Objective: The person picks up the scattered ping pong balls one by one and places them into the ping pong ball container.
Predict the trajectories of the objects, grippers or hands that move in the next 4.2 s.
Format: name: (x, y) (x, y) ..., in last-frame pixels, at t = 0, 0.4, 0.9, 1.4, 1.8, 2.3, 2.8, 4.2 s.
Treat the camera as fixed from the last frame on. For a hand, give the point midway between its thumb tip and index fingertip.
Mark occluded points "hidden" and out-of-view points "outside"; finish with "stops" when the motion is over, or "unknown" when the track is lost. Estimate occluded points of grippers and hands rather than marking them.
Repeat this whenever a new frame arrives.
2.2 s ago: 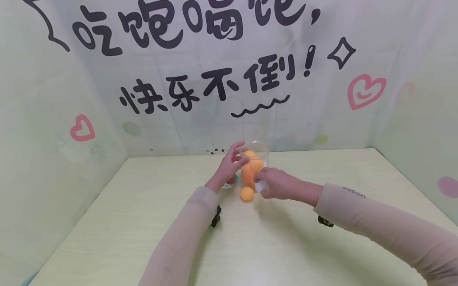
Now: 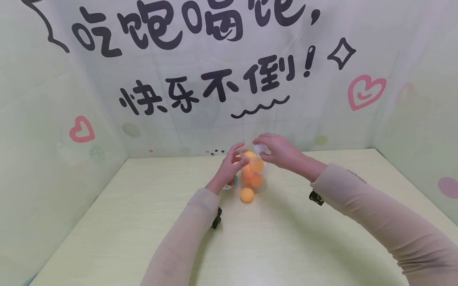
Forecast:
left hand: (240, 150) (240, 151) (240, 151) (241, 151) (241, 151) (240, 151) (240, 150) (240, 195)

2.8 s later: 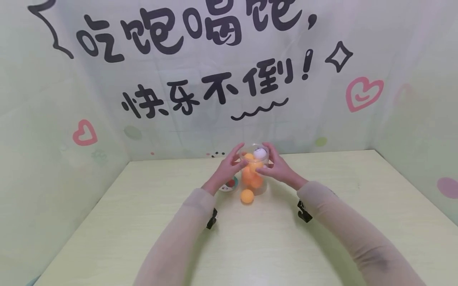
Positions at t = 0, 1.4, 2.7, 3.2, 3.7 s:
orange ping pong ball: (247, 197) (244, 194) (230, 160) (231, 151) (239, 145)
left hand: (240, 152) (241, 196) (225, 159) (226, 150) (235, 144)

